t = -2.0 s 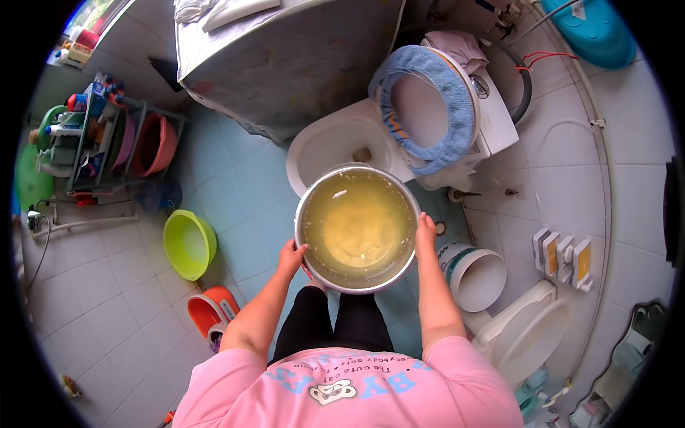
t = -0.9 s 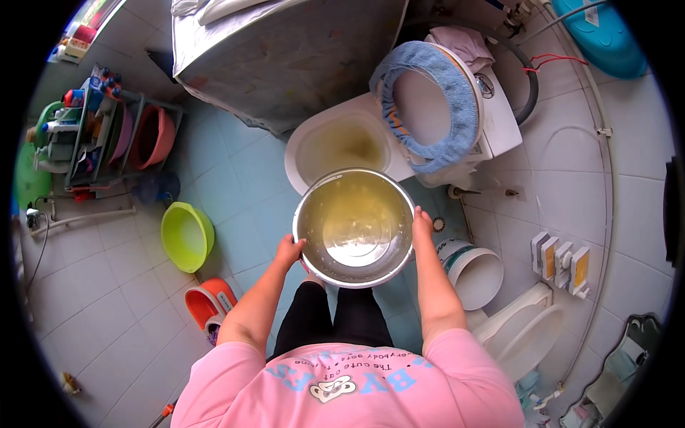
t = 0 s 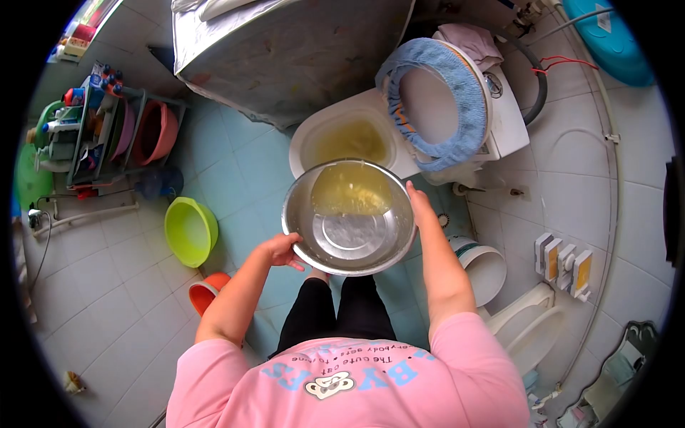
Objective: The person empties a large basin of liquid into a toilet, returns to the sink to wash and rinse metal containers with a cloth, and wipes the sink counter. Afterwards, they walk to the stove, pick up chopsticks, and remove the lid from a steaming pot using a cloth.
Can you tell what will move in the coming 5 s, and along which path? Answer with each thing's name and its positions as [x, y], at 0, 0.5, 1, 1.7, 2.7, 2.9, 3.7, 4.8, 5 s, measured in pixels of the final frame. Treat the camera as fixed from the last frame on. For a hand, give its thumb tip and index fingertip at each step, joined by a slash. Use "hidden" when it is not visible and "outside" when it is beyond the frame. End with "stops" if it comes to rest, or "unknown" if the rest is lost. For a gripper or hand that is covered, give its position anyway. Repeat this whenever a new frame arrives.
large stainless steel basin: [349, 217] [320, 190] [333, 190] [312, 204] [317, 196] [316, 185] [342, 207] [318, 167] [313, 148]
left hand: [303, 239]/[311, 244] [275, 230]/[278, 222] [284, 238]/[294, 229] [262, 239]/[269, 230] [281, 249]/[287, 238] [282, 245]/[288, 235] [265, 207]/[274, 202] [289, 197]/[289, 187] [287, 184]/[281, 167]
right hand: [409, 181]/[402, 194] [390, 171]/[384, 178] [421, 165]/[417, 156] [393, 179]/[388, 178] [366, 240]/[358, 235] [364, 235]/[361, 227] [422, 224]/[414, 211] [437, 281]/[430, 277] [439, 285]/[430, 278]

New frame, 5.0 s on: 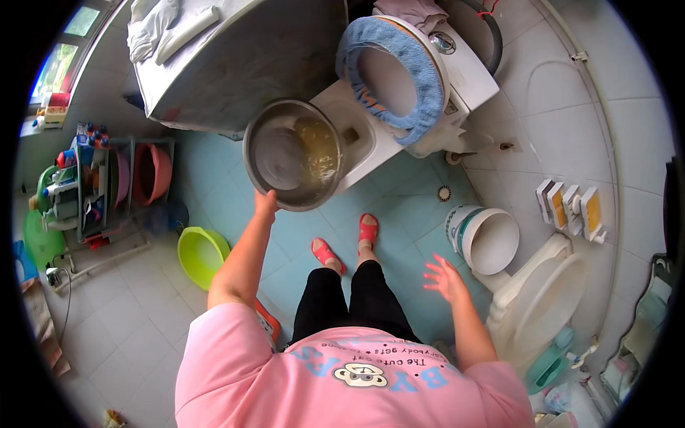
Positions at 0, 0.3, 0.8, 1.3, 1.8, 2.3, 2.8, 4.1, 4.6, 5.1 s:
large stainless steel basin: [293, 154] [297, 137] [320, 139] [308, 141] [287, 153] [266, 166] [280, 138] [281, 372] [373, 416] [405, 422]
left hand: [276, 193]/[268, 179] [274, 181]/[257, 158] [281, 177]/[278, 153] [267, 182]/[264, 158] [245, 200]/[237, 175] [229, 220]/[208, 198] [248, 216]/[215, 194] [331, 388]/[328, 377] [409, 412]/[404, 406] [427, 418]/[425, 411]
right hand: [444, 260]/[435, 255] [446, 262]/[437, 259] [447, 257]/[439, 255] [445, 258]/[437, 256] [420, 244]/[411, 237] [319, 199]/[328, 174] [340, 154]/[342, 127] [264, 386]/[272, 382] outside outside

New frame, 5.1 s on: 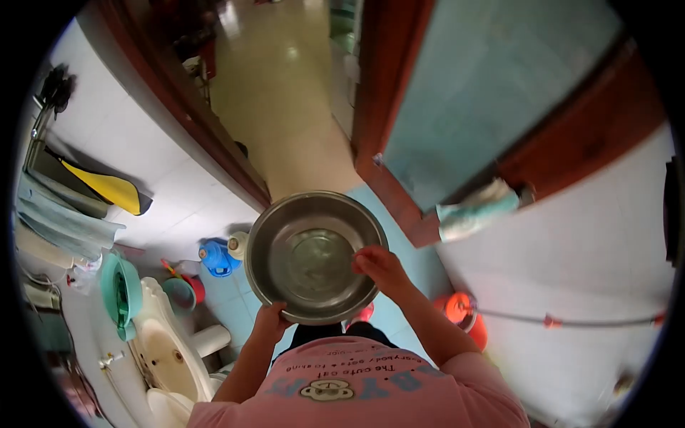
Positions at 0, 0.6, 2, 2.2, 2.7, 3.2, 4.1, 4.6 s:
large stainless steel basin: [317, 258] [292, 128] [269, 14] [278, 9] outside outside [461, 13] [497, 39]
left hand: [282, 303]/[285, 298] [263, 162]/[267, 161] [246, 21]/[248, 24] [256, 14]/[258, 18] outside outside [450, 1]/[450, 4] [489, 26]/[488, 29]
right hand: [359, 259]/[355, 258] [301, 104]/[300, 107] outside/[267, 2] outside outside outside outside/[466, 2] [502, 28]/[502, 31]

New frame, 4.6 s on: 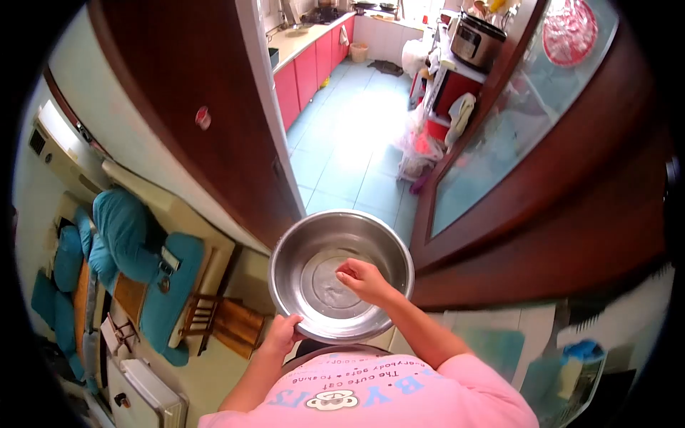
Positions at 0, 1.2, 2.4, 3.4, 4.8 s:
large stainless steel basin: [340, 276] [354, 114] [355, 39] [412, 23] [445, 39]
left hand: [301, 315]/[306, 312] [333, 110]/[336, 114] [341, 28]/[343, 32] [400, 10]/[400, 12] [442, 30]/[448, 28]
right hand: [339, 276]/[340, 274] [372, 82]/[372, 84] [368, 18]/[369, 19] [426, 23]/[427, 25] [440, 49]/[442, 52]

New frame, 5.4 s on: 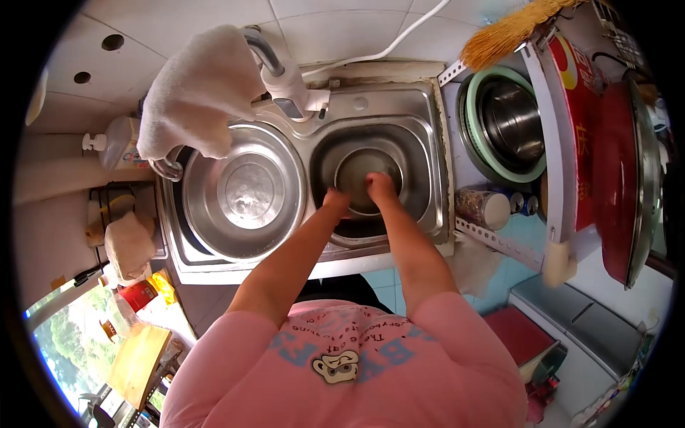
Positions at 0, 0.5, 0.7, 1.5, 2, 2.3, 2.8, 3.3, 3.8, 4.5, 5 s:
small stainless steel pot: [367, 181] [367, 182] [368, 182] [373, 180] [353, 185] [287, 188] [287, 182] [292, 174] [272, 179] [280, 178] [269, 169]
small black faucet lever: [322, 111] [322, 111] [322, 111] [322, 111] [322, 111] [322, 111] [322, 111] [322, 111] [322, 111] [322, 111] [343, 122]
left hand: [350, 209]/[345, 204] [348, 197]/[340, 193] [348, 196]/[340, 192] [357, 200]/[358, 192] [329, 213]/[334, 204] [262, 219]/[272, 214] [264, 193]/[274, 190] [277, 187]/[284, 184] [282, 174]/[296, 170] [259, 205]/[267, 198] [251, 203]/[260, 197]
right hand: [369, 181]/[368, 180] [356, 180]/[359, 178] [356, 178]/[358, 175] [384, 185]/[387, 172] [385, 203]/[384, 186] [309, 211]/[324, 182] [290, 203]/[313, 175] [292, 195]/[309, 157] [268, 225]/[240, 193] [288, 182]/[312, 146] [339, 155]/[342, 135]

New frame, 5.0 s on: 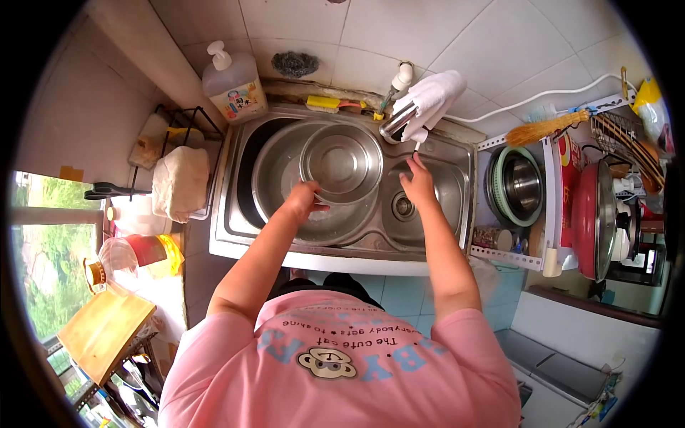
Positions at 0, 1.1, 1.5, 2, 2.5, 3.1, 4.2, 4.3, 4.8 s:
small stainless steel pot: [340, 164] [337, 156] [332, 161] [337, 162] [340, 172] [324, 149] [339, 159] stops
left hand: [317, 187]/[323, 185] [307, 170]/[295, 142] [309, 169]/[290, 147] [328, 201]/[330, 189] [327, 175]/[330, 172] [292, 146]/[302, 142] [321, 144]/[342, 142] [321, 144]/[343, 142] [316, 150]/[336, 146]
right hand: [404, 172]/[410, 157] [305, 168]/[307, 173] [312, 191]/[309, 189] [341, 165]/[335, 157] [320, 156]/[333, 130] [335, 164]/[354, 152] [429, 146]/[415, 146] [436, 142]/[420, 141] [430, 145]/[415, 144]

